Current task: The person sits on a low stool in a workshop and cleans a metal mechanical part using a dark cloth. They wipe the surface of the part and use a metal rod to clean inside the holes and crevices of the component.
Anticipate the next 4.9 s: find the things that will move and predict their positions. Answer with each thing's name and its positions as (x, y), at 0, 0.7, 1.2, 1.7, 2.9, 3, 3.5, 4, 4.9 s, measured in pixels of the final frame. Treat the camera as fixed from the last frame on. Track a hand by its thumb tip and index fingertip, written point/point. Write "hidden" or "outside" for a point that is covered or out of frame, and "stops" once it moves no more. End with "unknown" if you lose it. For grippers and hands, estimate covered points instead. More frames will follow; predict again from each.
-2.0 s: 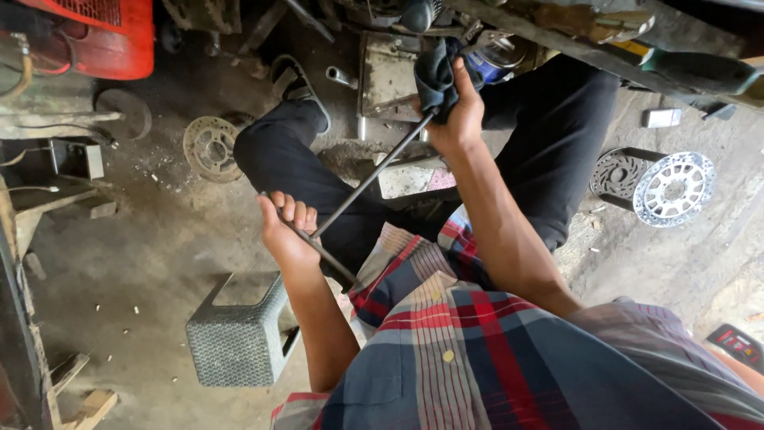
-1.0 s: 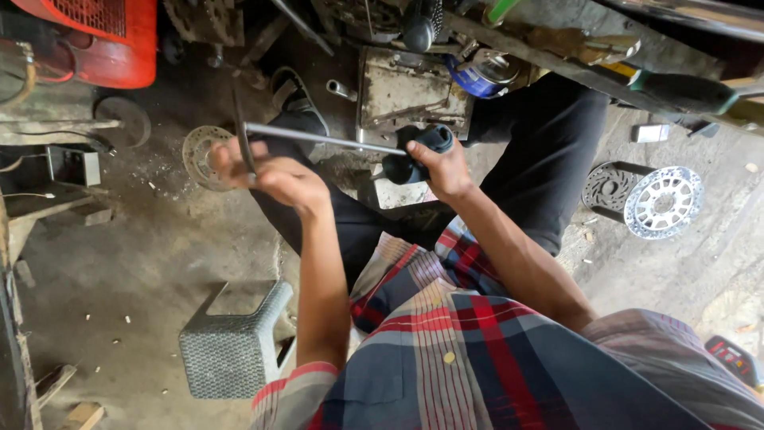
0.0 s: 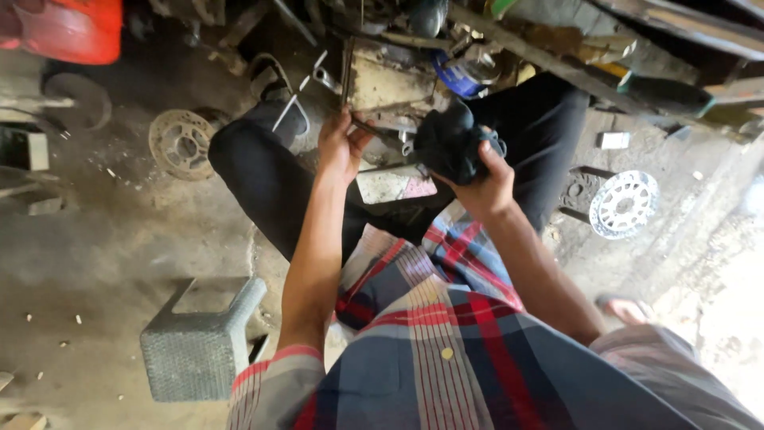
metal T-handle socket wrench: (349, 117) (361, 116) (359, 116) (356, 110) (342, 95) (341, 92) (325, 102) (332, 84) (340, 83)
dark cloth: (451, 143) (439, 157) (430, 163) (435, 165) (436, 178) (433, 179) (459, 158) (411, 156) (403, 175)
left hand: (343, 108)/(349, 103) (350, 106)/(357, 106) (359, 105)/(365, 103) (364, 103)/(366, 102) (354, 96)/(355, 90) (350, 98)/(351, 91) (328, 101)/(331, 92) (359, 101)/(358, 91) (363, 110)/(366, 90)
right hand: (488, 143)/(466, 120) (461, 173)/(456, 157) (414, 181)/(429, 158) (422, 189)/(431, 165) (476, 152)/(452, 155) (475, 158)/(451, 159) (516, 145)/(483, 139) (423, 126)/(401, 123) (401, 149)/(388, 152)

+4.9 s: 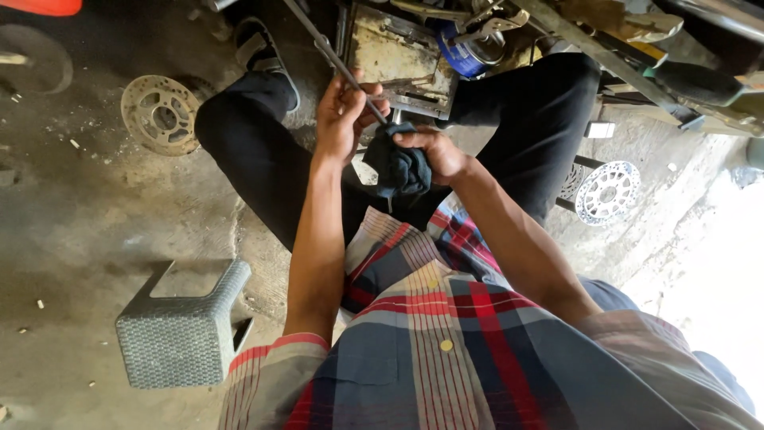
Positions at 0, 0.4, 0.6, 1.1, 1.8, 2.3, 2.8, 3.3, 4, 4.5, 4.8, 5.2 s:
metal T-handle socket wrench: (334, 60) (321, 64) (319, 74) (321, 80) (304, 73) (311, 75) (330, 57) (365, 16) (502, 67) (518, 62) (425, 110) (389, 124)
dark cloth: (399, 161) (384, 128) (390, 134) (397, 127) (411, 125) (413, 123) (360, 150) (346, 141) (441, 119) (497, 63) (455, 109) (487, 129)
left hand: (359, 90)/(362, 69) (355, 88)/(345, 75) (351, 89)/(343, 80) (345, 88)/(340, 79) (330, 82)/(323, 69) (330, 89)/(324, 70) (342, 119)/(332, 97) (342, 186)/(352, 167) (377, 174)/(372, 160) (420, 156)/(400, 111) (401, 147)/(406, 142) (370, 134)/(359, 140)
right hand: (398, 134)/(383, 137) (375, 144)/(386, 125) (385, 143)/(390, 123) (395, 144)/(402, 109) (438, 102)/(416, 104) (423, 114)/(420, 108) (353, 176)/(348, 156) (336, 167)/(342, 145) (420, 140)/(421, 119) (491, 71)/(495, 36) (444, 146)/(448, 96) (539, 83)/(467, 92)

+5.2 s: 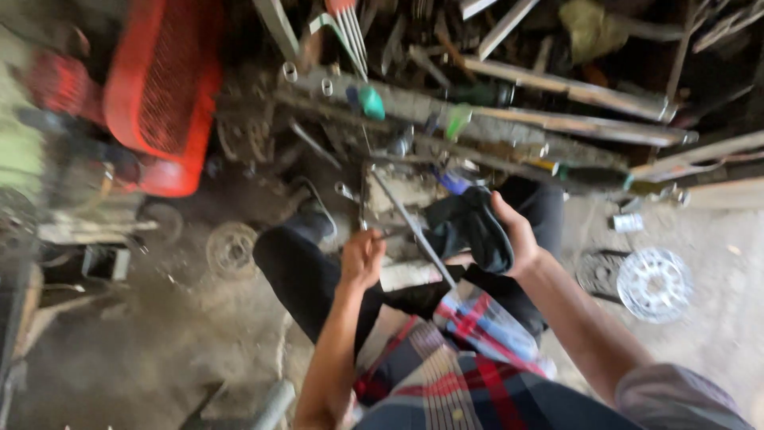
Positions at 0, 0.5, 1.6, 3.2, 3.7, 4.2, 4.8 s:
metal T-handle socket wrench: (400, 232) (402, 241) (406, 262) hidden (547, 193) (496, 122) (482, 105)
dark cloth: (468, 227) (455, 268) (456, 231) hidden (582, 110) (509, 134) (523, 172)
left hand: (384, 241)/(378, 247) (403, 244)/(387, 246) (411, 266)/(393, 268) (446, 304)/(446, 299) (466, 281)/(462, 266) (488, 205)/(478, 190) (468, 199)/(467, 189)
right hand: (497, 190)/(448, 202) (456, 231)/(451, 261) (465, 199)/(444, 214) unknown

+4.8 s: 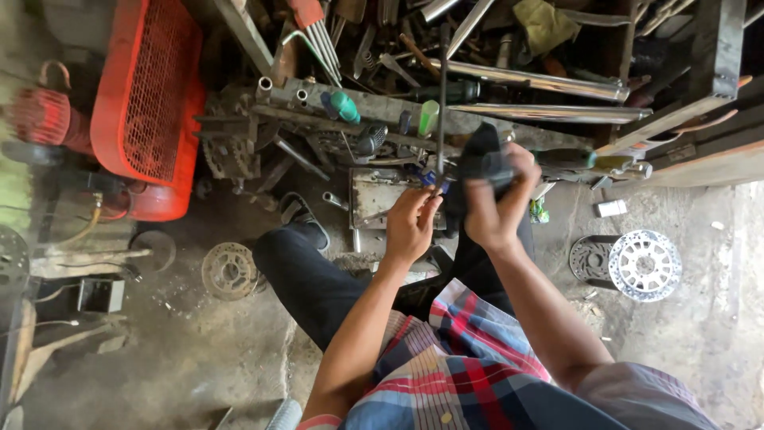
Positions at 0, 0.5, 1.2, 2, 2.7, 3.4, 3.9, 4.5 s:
metal T-handle socket wrench: (442, 107) (438, 92) (466, 81) (450, 88) (458, 85) (447, 95) (447, 93) (443, 116)
dark cloth: (481, 167) (443, 176) (455, 175) (449, 184) (468, 175) (437, 195) (451, 186) (458, 201)
left hand: (439, 198)/(437, 189) (423, 199)/(423, 182) (454, 154)/(452, 143) (415, 147)/(413, 136) (434, 146)/(431, 135) (444, 150)/(439, 141) (427, 171)/(424, 163) (439, 207)/(438, 201)
right hand: (470, 181)/(500, 164) (432, 183)/(445, 157) (449, 191)/(467, 161) (438, 192)/(448, 175) (467, 183)/(479, 156) (432, 199)/(441, 180) (435, 196)/(446, 184) (453, 209)/(460, 196)

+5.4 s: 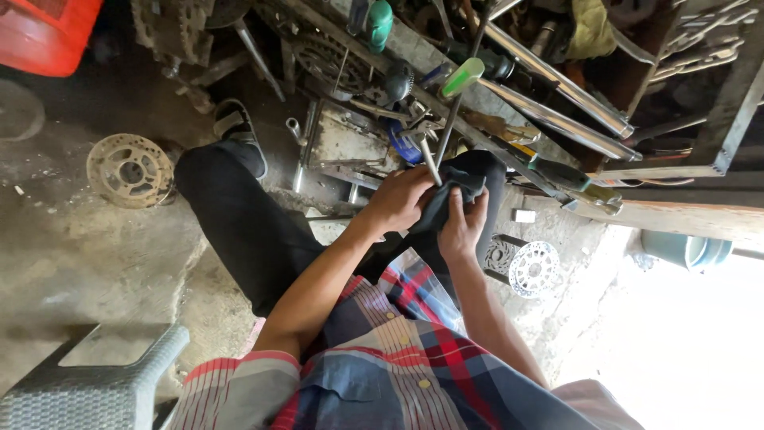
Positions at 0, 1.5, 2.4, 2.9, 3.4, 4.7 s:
metal T-handle socket wrench: (460, 96) (458, 86) (457, 76) (482, 56) (504, 72) (396, 158)
dark cloth: (451, 197) (509, 181) (445, 170) (455, 158) (460, 180) (498, 128)
left hand: (430, 197)/(441, 183) (420, 172)/(421, 162) (423, 166)/(425, 157) (481, 180)/(470, 146) (454, 191)/(451, 192) (256, 258)/(264, 258)
right hand: (456, 191)/(465, 180) (522, 174)/(546, 176) (476, 148)/(460, 148) (457, 133)/(451, 130) (491, 126)/(466, 128) (476, 127)/(500, 115)

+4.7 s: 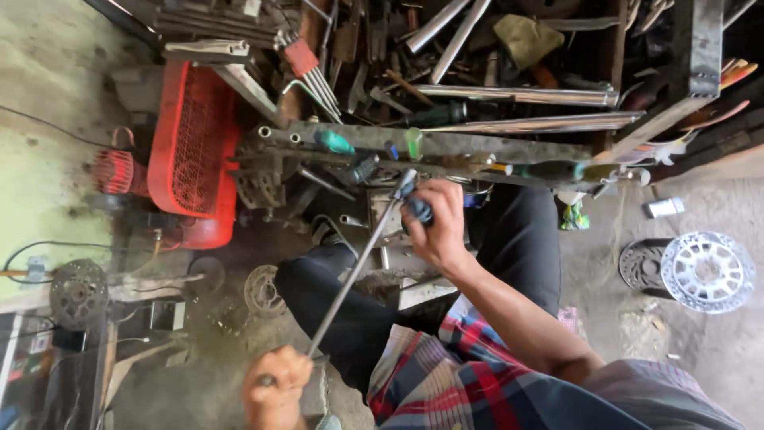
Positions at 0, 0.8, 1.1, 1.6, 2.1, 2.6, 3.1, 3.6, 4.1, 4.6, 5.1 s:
metal T-handle socket wrench: (356, 269) (389, 174) (403, 135) (456, 102) (457, 100) (469, 103) (459, 108) (443, 143) stops
dark cloth: (418, 209) (416, 243) (417, 250) (422, 271) (418, 259) (415, 255) (417, 254) (412, 255) (410, 236) (395, 239) (393, 258)
right hand: (401, 216)/(409, 201) (409, 248)/(414, 238) (408, 257)/(412, 246) (410, 261)/(409, 253) (409, 261)/(409, 246) (408, 261)/(409, 244) (409, 259)/(411, 245) (418, 245)/(403, 235) (421, 242)/(415, 211) (411, 257)/(403, 215) (400, 260)/(402, 249)

